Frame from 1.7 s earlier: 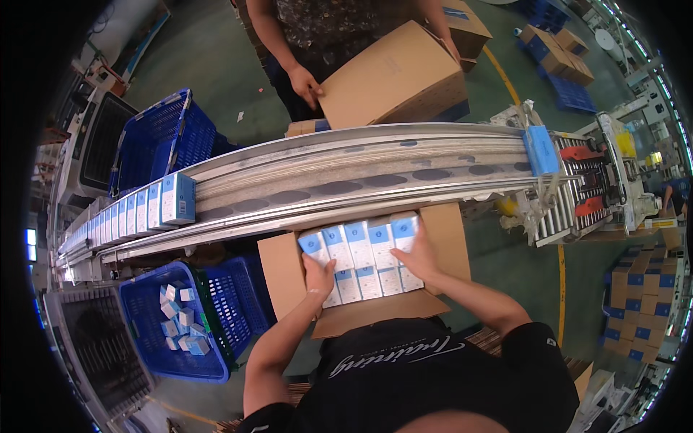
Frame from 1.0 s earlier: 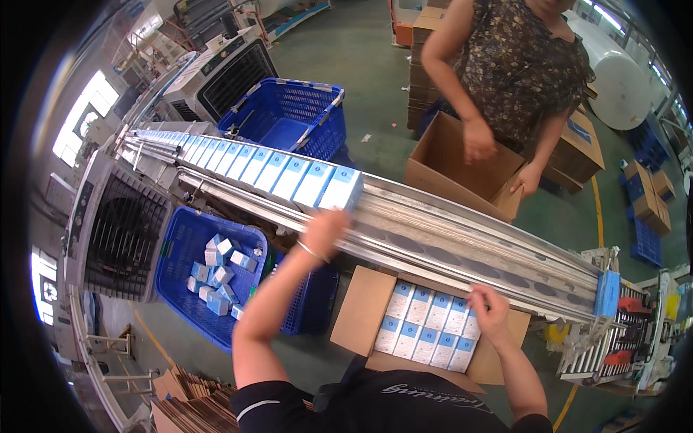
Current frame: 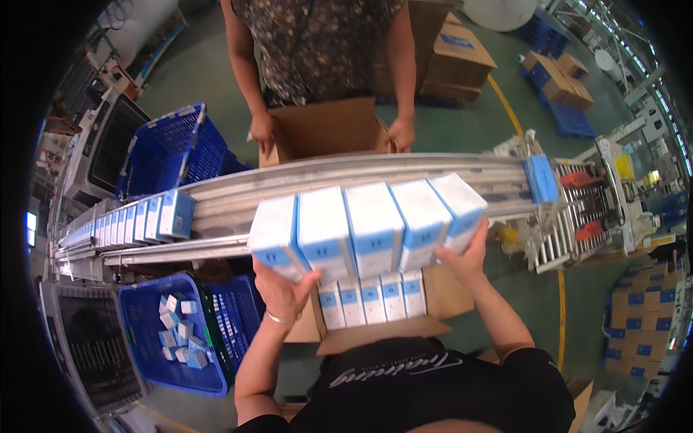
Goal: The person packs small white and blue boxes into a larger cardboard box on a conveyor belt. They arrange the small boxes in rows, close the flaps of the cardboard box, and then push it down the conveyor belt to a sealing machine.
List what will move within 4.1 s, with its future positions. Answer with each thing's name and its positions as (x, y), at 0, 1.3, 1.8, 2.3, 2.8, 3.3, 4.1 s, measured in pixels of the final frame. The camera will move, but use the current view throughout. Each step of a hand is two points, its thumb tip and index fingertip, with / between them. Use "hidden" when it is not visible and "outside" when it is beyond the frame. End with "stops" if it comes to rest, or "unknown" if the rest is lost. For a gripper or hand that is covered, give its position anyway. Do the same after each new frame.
brown cardboard box: (377, 314) (377, 314) (377, 314) (377, 314) (377, 314) (366, 297) (391, 294)
row of five white and blue boxes: (368, 229) (378, 312) stops
row of five white and blue boxes: (155, 218) (182, 213) (295, 184) (396, 264) (379, 277) (415, 279) (415, 279)
left hand: (322, 273)/(265, 242) (167, 214)/(150, 224) (280, 194)/(250, 193) (338, 297)/(274, 292) (331, 282)/(311, 278) (273, 305)/(256, 307) (339, 272)/(332, 231)
right hand: (437, 249)/(470, 208) (377, 209)/(380, 210) (348, 185)/(375, 174) (439, 279)/(470, 239) (412, 270)/(425, 257) (416, 260)/(425, 257) (453, 291)/(464, 273)

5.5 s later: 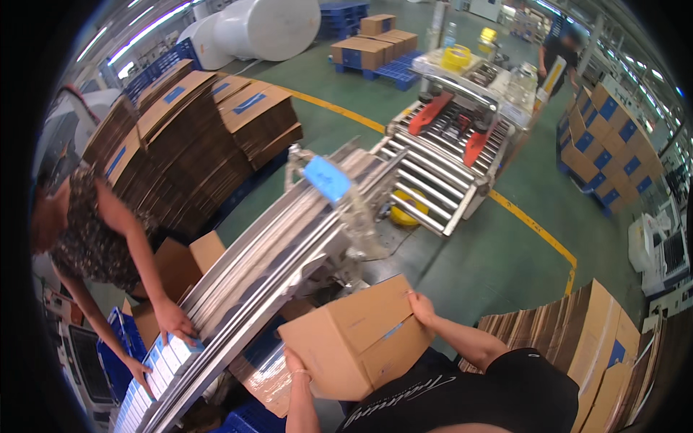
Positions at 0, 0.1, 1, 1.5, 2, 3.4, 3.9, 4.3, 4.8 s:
brown cardboard box: (357, 338) (394, 314) (437, 134) (446, 115) (452, 119) hidden hidden hidden hidden
brown cardboard box: hidden hidden hidden hidden hidden outside (238, 399) (229, 402) (238, 400)
left hand: (285, 342)/(299, 337) (314, 321)/(328, 321) (419, 175)/(410, 184) (430, 138)/(421, 143) (416, 283)/(408, 292) outside (227, 396)/(208, 376) (170, 383)/(169, 378) (199, 387)/(178, 381)
right hand: (410, 288)/(411, 295) (443, 277)/(444, 285) (430, 155)/(434, 141) (443, 126)/(447, 117) (456, 231)/(450, 231) (260, 426)/outside (264, 404)/(244, 400) (325, 414)/(309, 412) (266, 390)/(256, 360)

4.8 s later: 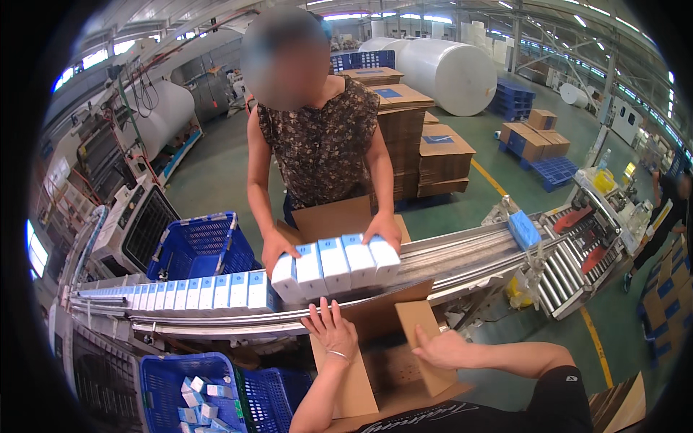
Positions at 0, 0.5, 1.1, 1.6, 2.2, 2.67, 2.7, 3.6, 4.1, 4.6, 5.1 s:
brown cardboard box: (381, 352) (389, 356) (337, 362) (402, 349) (408, 353) stops
left hand: (342, 322)/(333, 303) (357, 373)/(360, 361) (275, 364)/(273, 350) (325, 358)/(335, 362) (330, 356)/(335, 355) (356, 348)/(341, 340) (359, 347)/(344, 340) stops
right hand: (418, 354)/(422, 326) (435, 399)/(428, 389) (424, 345)/(431, 336) (364, 382)/(367, 360) (469, 335)/(472, 318) (461, 331)/(465, 320) (459, 330)/(463, 320) (455, 332)/(455, 322) stops

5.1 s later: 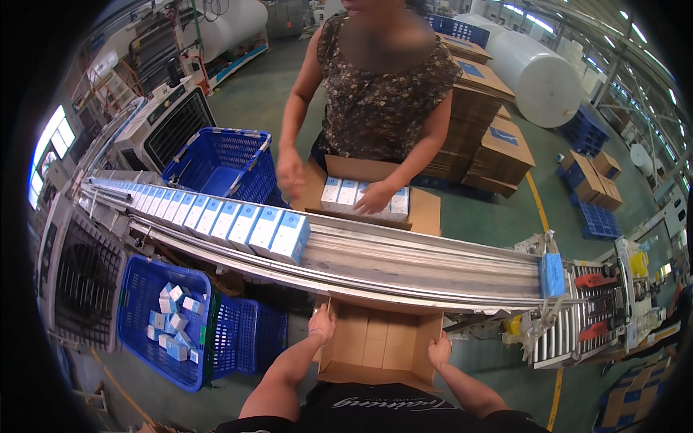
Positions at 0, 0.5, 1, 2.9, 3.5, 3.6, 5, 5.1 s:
row of five white and blue boxes: hidden hidden (207, 217) (378, 245) (374, 357) stops
row of five white and blue boxes: hidden hidden hidden (201, 214) (201, 214) (201, 214) (371, 248) (372, 251)
left hand: (333, 315)/(326, 308) (334, 315)/(327, 309) (333, 315)/(326, 307) (339, 251)/(315, 227) (346, 364)/(326, 352) (338, 363)/(328, 355) (335, 250)/(313, 236) (335, 254)/(312, 238)
right hand: (433, 340)/(438, 329) (434, 340)/(438, 331) (434, 340)/(438, 330) (420, 265)/(444, 249) (402, 370)/(421, 353) (403, 369)/(416, 359) (415, 260)/(433, 247) (420, 265)/(438, 249)

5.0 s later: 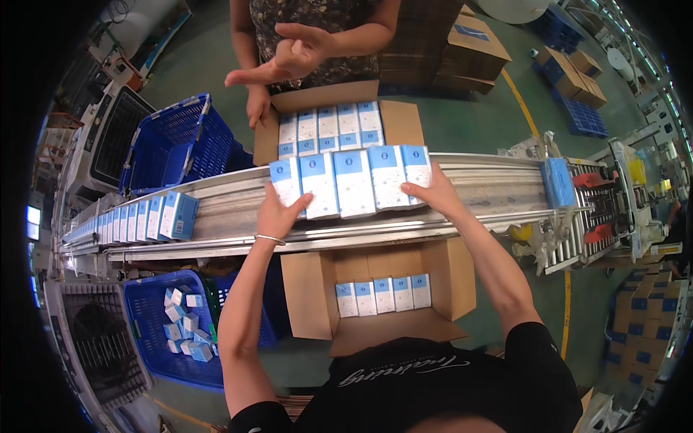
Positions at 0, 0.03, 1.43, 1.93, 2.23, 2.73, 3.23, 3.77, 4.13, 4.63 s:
row of five white and blue boxes: (352, 182) (354, 185) (380, 262) stops
row of five white and blue boxes: (155, 218) (155, 218) (190, 217) (309, 196) (365, 210) (384, 301) stops
row of five white and blue boxes: hidden hidden hidden (159, 211) (159, 211) (159, 211) (159, 211) (205, 203) (300, 189) (374, 190)
left hand: (310, 201)/(281, 191) (311, 206)/(280, 194) (176, 219)/(163, 222) (273, 192)/(246, 188) (314, 213)/(274, 197) (350, 314)/(341, 301) (291, 248)/(282, 244) (183, 202)/(161, 211) (260, 193)/(235, 190) (324, 203)/(291, 185)
right hand: (407, 189)/(424, 167) (414, 194)/(432, 170) (374, 231)/(371, 218) (359, 190)/(383, 168) (429, 213)/(459, 175) (426, 306)/(430, 291) (390, 241)/(388, 234) (383, 212)/(386, 212) (359, 177)/(384, 168) (428, 199)/(449, 174)

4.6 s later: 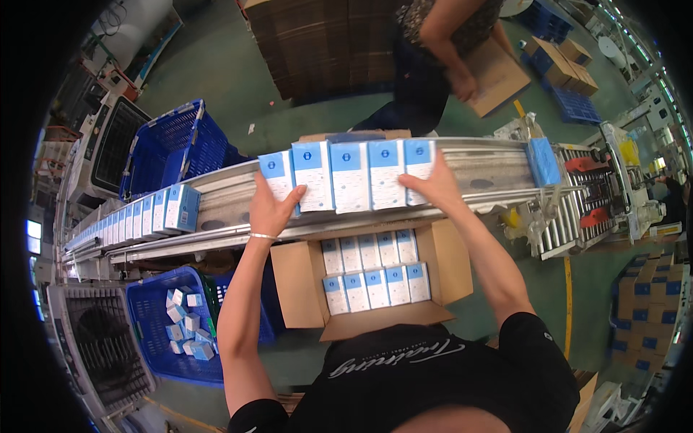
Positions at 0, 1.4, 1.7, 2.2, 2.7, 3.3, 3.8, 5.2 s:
row of five white and blue boxes: (349, 175) (368, 255) (368, 255) (368, 255) (368, 255) (368, 255) (368, 255) hidden
row of five white and blue boxes: (158, 212) (190, 206) (237, 194) (353, 205) (370, 299) stops
row of five white and blue boxes: hidden hidden (149, 222) (149, 222) (149, 222) (149, 222) (223, 200) (373, 247)
left hand: (303, 192)/(272, 178) (171, 208)/(157, 215) (205, 202)/(190, 204) (300, 242)/(264, 217) (350, 283)/(343, 272) (236, 251)/(228, 242) (187, 209)/(170, 215) (306, 268)/(285, 261)
right hand: (403, 181)/(424, 156) (365, 197)/(366, 191) (359, 193)/(366, 180) (421, 221)/(441, 190) (395, 310)/(392, 300) outside (371, 195)/(375, 193) (418, 248)/(427, 242)

